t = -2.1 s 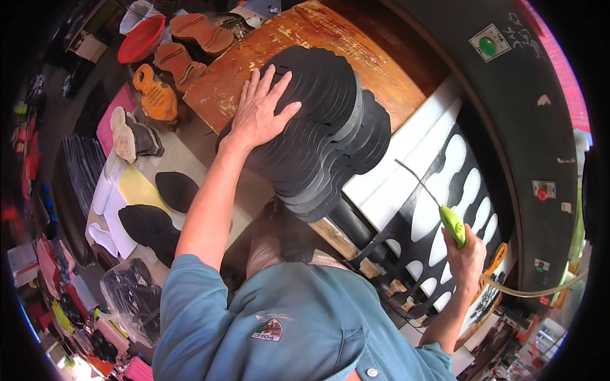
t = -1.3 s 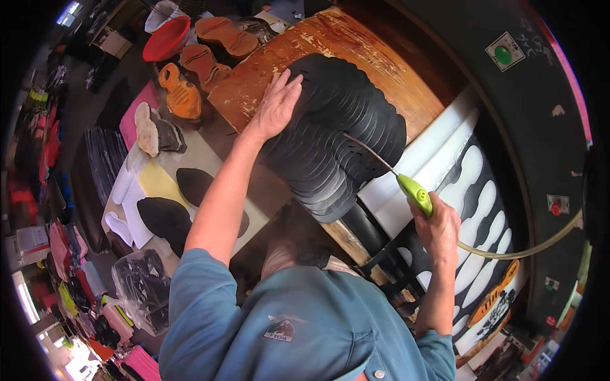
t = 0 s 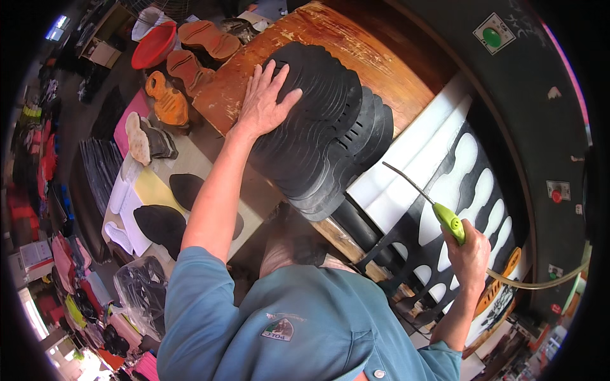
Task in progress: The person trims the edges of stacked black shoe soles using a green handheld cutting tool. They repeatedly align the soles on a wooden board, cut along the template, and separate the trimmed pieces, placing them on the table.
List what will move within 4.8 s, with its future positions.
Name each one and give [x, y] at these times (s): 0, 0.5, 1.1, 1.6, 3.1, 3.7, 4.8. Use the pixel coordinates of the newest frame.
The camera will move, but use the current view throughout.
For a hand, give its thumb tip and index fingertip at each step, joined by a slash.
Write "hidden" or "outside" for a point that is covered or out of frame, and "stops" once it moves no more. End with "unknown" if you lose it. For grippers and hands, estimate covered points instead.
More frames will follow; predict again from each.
green air gun with metal nozzle: [449, 222] [439, 224] [380, 181] [433, 128] [477, 108] [442, 108] [460, 105]
stack of black slotted soles: [316, 129] [313, 127] [313, 123] [317, 117] [312, 106] stops
white paper notepad: [128, 203] [128, 203] [128, 203] [128, 203] [145, 205] [142, 211] [153, 208]
left hand: [298, 93]/[284, 65] [300, 94]/[284, 64] [265, 67]/[280, 56] [285, 78]/[280, 64] [104, 202]/[117, 198] [125, 211]/[133, 220] [124, 201]/[116, 196]
right hand: [448, 234]/[459, 234] [440, 235]/[451, 235] [382, 195]/[397, 196] [424, 142]/[436, 142] [481, 115]/[482, 106] [444, 108]/[452, 110] [462, 106]/[469, 108]

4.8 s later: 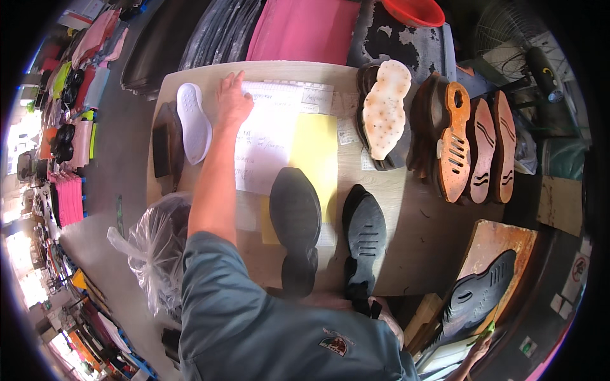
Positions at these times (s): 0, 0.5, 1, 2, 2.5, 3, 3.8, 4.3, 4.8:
green air gun with metal nozzle: [489, 330] [492, 327] [492, 325] [492, 323] [493, 323] [494, 322] [500, 320] [504, 316] [501, 307]
left hand: [245, 91]/[240, 73] [226, 160]/[217, 148] [196, 150]/[185, 153] [211, 148]/[204, 147] [225, 164]/[219, 153] [221, 169]/[217, 156] [268, 207]/[259, 190] [372, 236]/[353, 207] [358, 228]/[331, 212]
right hand: [490, 334]/[488, 334] [487, 329]/[491, 327] [490, 325]/[498, 323] [492, 326]/[500, 324] [490, 326]/[497, 322] [491, 327]/[498, 322] [495, 327]/[503, 320] [507, 320]/[510, 318] [502, 312]/[503, 308]

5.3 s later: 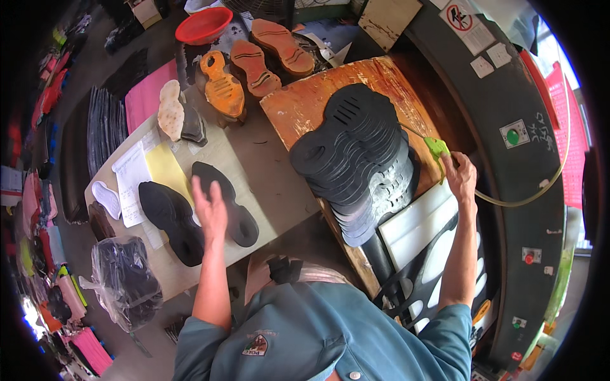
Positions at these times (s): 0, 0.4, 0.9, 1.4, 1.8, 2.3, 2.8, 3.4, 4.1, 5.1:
green air gun with metal nozzle: [437, 150] [480, 174] [408, 66] stops
stack of black slotted soles: [357, 157] [357, 157] [361, 162] [362, 155] [347, 133] [358, 132] [406, 125] [348, 135] [356, 143] [352, 141]
left hand: [212, 184]/[196, 178] [325, 132]/[311, 109] [343, 142]/[334, 110] [352, 144]/[344, 123] [352, 132]/[348, 116] [346, 116]/[332, 101] [360, 146]/[377, 88] [355, 167]/[370, 117] [366, 165]/[375, 129] [321, 149]/[331, 111]
right hand: [445, 155]/[450, 154] [482, 184]/[490, 179] [397, 182]/[413, 186] [407, 168]/[403, 159] [371, 116]/[371, 109] [385, 133]/[387, 122] [457, 153]/[434, 124] [412, 144]/[403, 134] [422, 145]/[404, 129] [365, 173]/[373, 130]

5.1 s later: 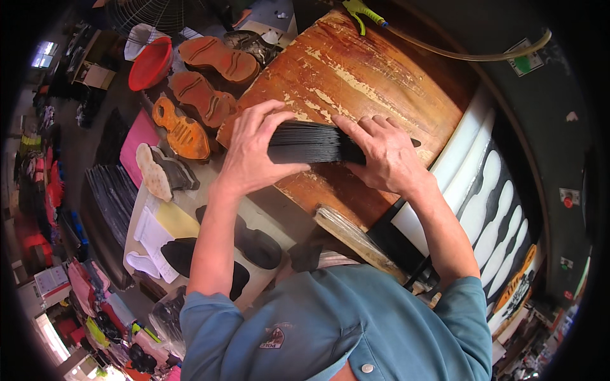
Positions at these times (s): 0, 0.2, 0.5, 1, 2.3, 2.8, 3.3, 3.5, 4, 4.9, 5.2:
stack of black slotted soles: [324, 143] [335, 146] [334, 142] [337, 147] [288, 242] [255, 248] [244, 281] [242, 281] [203, 312] [221, 290] [208, 291]
left hand: [297, 162]/[287, 117] [303, 163]/[294, 118] [311, 160]/[302, 115] [316, 164]/[307, 124] [228, 302]/[226, 215] [209, 262]/[235, 238] [215, 274]/[232, 251] [215, 275]/[237, 253] [186, 325]/[187, 310] [201, 291]/[199, 292] [202, 275]/[207, 268]
right hand: [357, 166]/[346, 115] [372, 172]/[383, 105] [365, 171]/[372, 110] [375, 171]/[376, 132] [356, 286]/[327, 235] [287, 311]/[294, 260] [186, 263]/[174, 225] [185, 264]/[178, 240] [233, 279]/[231, 262] [246, 217]/[259, 193] [240, 214]/[254, 194]

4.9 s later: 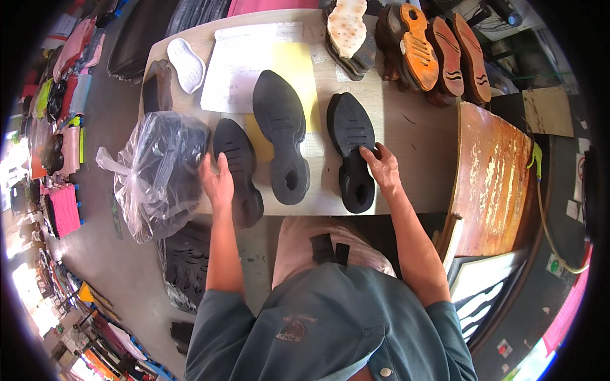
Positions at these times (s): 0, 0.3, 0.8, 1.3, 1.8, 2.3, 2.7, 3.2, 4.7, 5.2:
stack of black slotted soles: [237, 171] [232, 159] stops
tall stack of black slotted soles: [281, 135] [281, 135] [281, 133] [281, 135] [281, 136] [280, 135] [278, 136] [331, 142] [473, 251] [474, 252]
left hand: [222, 152]/[212, 150] [261, 142]/[261, 140] [273, 136]/[278, 135] [272, 138]/[277, 136] [262, 131]/[270, 130] [260, 129]/[254, 132] [256, 136]/[261, 124] [283, 153]/[313, 137] [461, 255]/[488, 232] [470, 255]/[490, 231]
right hand: [362, 148]/[378, 143] [364, 141]/[378, 140] [356, 135]/[358, 144] [342, 139]/[353, 144] [329, 134]/[346, 121] [286, 134]/[304, 121] [291, 128]/[305, 113] [322, 180]/[341, 136] [463, 269]/[480, 270] [469, 274]/[483, 275]

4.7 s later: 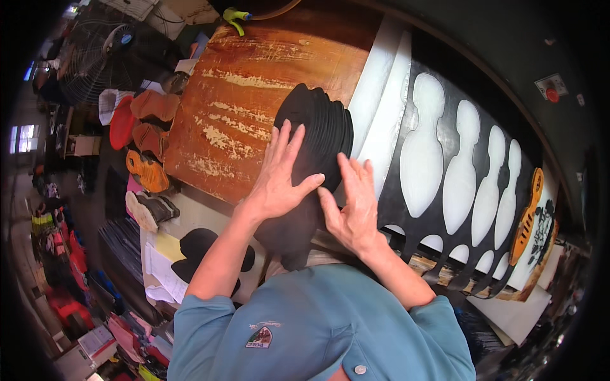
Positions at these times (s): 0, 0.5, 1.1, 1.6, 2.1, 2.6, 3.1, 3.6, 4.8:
green air gun with metal nozzle: [234, 17] [234, 17] [234, 17] [234, 17] [234, 17] [234, 17] [335, 113] [418, 166] [430, 186]
tall stack of black slotted soles: [307, 167] [319, 160] [305, 156] [301, 152] [295, 152] [300, 146] [248, 159] [291, 151] [294, 153]
left hand: [315, 180]/[296, 128] [324, 162]/[304, 117] [330, 176]/[323, 117] [324, 171]/[314, 111] [316, 171]/[306, 116] [308, 141]/[293, 101] [282, 108]/[306, 98] [278, 134]/[261, 102] [270, 133]/[256, 100]
right hand: [326, 189]/[344, 154] [348, 171]/[363, 143] [355, 175]/[371, 149] [361, 178]/[375, 152] [320, 92]/[309, 68] [292, 40]/[302, 39] [326, 194]/[337, 156] [406, 186]/[417, 174] [428, 194]/[439, 190]

